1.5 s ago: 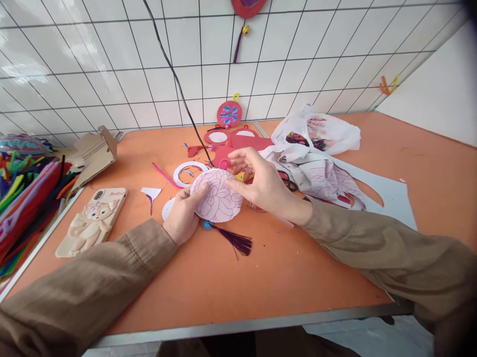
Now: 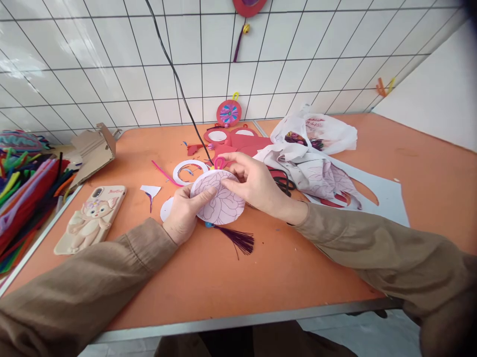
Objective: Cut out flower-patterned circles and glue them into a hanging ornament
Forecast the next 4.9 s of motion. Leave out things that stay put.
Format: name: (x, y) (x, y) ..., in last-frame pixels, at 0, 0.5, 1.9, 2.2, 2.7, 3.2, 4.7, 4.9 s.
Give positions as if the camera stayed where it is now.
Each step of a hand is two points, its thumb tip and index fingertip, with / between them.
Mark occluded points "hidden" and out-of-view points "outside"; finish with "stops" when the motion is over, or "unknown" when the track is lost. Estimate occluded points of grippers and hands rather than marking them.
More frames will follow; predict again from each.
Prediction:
flower-patterned paper circle ornament with tassel: (218, 197) (218, 199) (221, 204) (218, 200) (216, 194) (228, 205) (211, 192) (211, 192)
yellow hot glue gun: (240, 177) (240, 177) (240, 177) (240, 177) (240, 177) (233, 176) hidden (274, 133)
left hand: (220, 186)/(220, 188) (223, 188)/(220, 188) (227, 190)/(223, 196) (222, 190)/(217, 192) (215, 187)/(215, 185) (230, 203)/(215, 209) (212, 182)/(210, 182) (215, 182)/(209, 182)
right hand: (222, 181)/(216, 161) (226, 182)/(219, 161) (219, 175)/(216, 181) (225, 181)/(221, 189) (243, 161)/(232, 161) (247, 177)/(233, 174) unknown

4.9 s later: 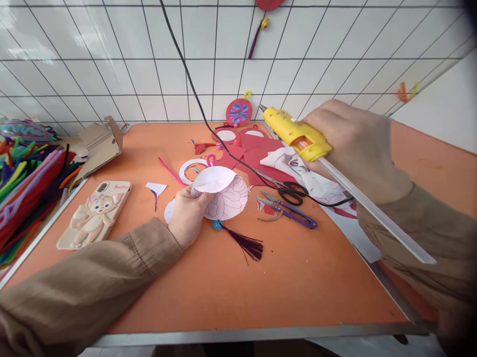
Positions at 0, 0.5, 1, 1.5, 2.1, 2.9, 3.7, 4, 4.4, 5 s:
flower-patterned paper circle ornament with tassel: (221, 194) (225, 197) (224, 196) (223, 196) (223, 196) (223, 196) (230, 199) (227, 199) (222, 195) (222, 198)
yellow hot glue gun: (296, 135) (260, 180) (263, 181) (262, 187) (260, 188) (267, 171) (256, 179) hidden hidden hidden
left hand: (226, 184)/(218, 183) (229, 186)/(223, 186) (228, 185)/(222, 184) (227, 185)/(222, 186) (228, 185)/(222, 188) (226, 183)/(221, 182) (230, 192)/(226, 196) (231, 189)/(226, 195) (224, 183)/(221, 184) (220, 179)/(222, 186)
right hand: (290, 140)/(303, 144) (250, 194)/(267, 196) (252, 191)/(277, 194) (259, 195)/(284, 195) (263, 193)/(285, 198) (258, 179)/(264, 167) (266, 170)/(247, 166) (229, 191)/(220, 181) (228, 190)/(235, 194) (226, 190)/(235, 193)

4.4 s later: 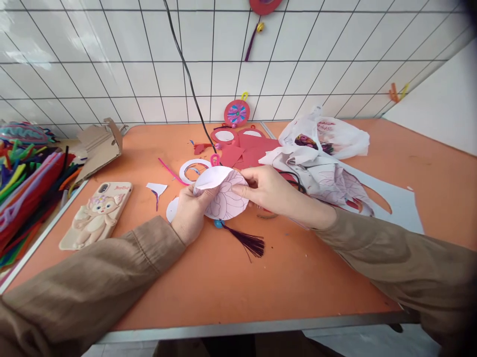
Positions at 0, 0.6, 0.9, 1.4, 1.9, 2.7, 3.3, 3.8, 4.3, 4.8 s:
right hand: (228, 188)/(235, 192) (225, 188)/(234, 191) (229, 179)/(230, 170) (229, 173)/(226, 173) (234, 179)/(234, 174) (221, 168)/(223, 180) (223, 170)/(225, 181) (225, 166)/(230, 175) (228, 174)/(252, 183) (231, 187)/(252, 186)

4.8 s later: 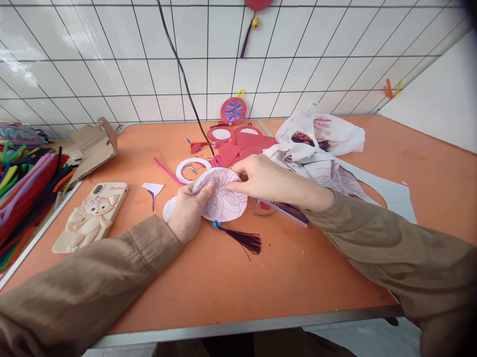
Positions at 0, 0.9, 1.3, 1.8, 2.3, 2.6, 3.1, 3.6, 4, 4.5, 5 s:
flower-patterned paper circle ornament with tassel: (221, 195) (223, 197) (224, 198) (226, 191) (225, 187) (226, 187) (222, 183) (218, 179) (217, 177) stops
left hand: (218, 179)/(222, 186) (215, 176)/(221, 189) (216, 176)/(220, 192) (217, 174)/(224, 184) (229, 188)/(225, 186) (230, 188)/(225, 187) (226, 184)/(222, 185) (219, 177)/(217, 185) (222, 179)/(219, 184) (218, 178)/(217, 178) (219, 180)/(215, 174)
right hand: (228, 186)/(248, 184) (211, 177)/(232, 180) (212, 172)/(223, 178) (214, 172)/(235, 175) unknown

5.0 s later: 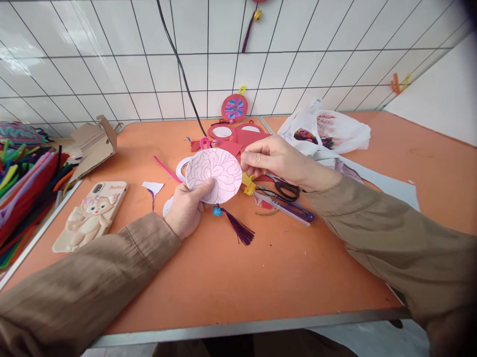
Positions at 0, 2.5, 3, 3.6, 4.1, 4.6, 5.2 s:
flower-patterned paper circle ornament with tassel: (214, 177) (209, 179) (208, 177) (208, 162) (202, 157) (201, 156) (206, 158)
black-handled scissors: (282, 185) (293, 182) (328, 154) (276, 171) (265, 193) (263, 189) (250, 180)
left hand: (219, 178)/(215, 172) (210, 173)/(208, 171) (209, 171)/(207, 170) (206, 158)/(205, 155) (198, 156)/(200, 152) (199, 153)/(198, 151) (207, 151)/(202, 156)
right hand: (232, 155)/(246, 171) (309, 185)/(301, 180) (323, 169)/(303, 155) (294, 184)/(264, 187) (272, 213)/(254, 204) (268, 208)/(254, 202) (250, 194)/(244, 197)

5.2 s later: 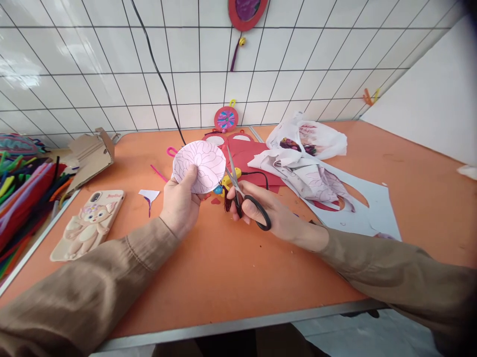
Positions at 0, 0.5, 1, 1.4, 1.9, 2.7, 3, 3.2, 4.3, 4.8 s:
flower-patterned paper circle ornament with tassel: (199, 168) (200, 165) (201, 165) (201, 166) (202, 165) (201, 161) (202, 163) (203, 163) (210, 170) (210, 170)
left hand: (200, 161)/(196, 166) (202, 158)/(199, 160) (203, 159)/(200, 162) (205, 159)/(200, 162) (204, 159)/(200, 161) (203, 155)/(200, 157) (204, 156)/(202, 159) (205, 157)/(203, 159) (213, 162)/(210, 168) (213, 162)/(210, 168)
right hand: (236, 200)/(234, 202) (236, 192)/(234, 198) (235, 191)/(234, 198) (234, 193)/(235, 200) (235, 191)/(236, 201) (229, 197)/(237, 202) (241, 190)/(238, 202) stops

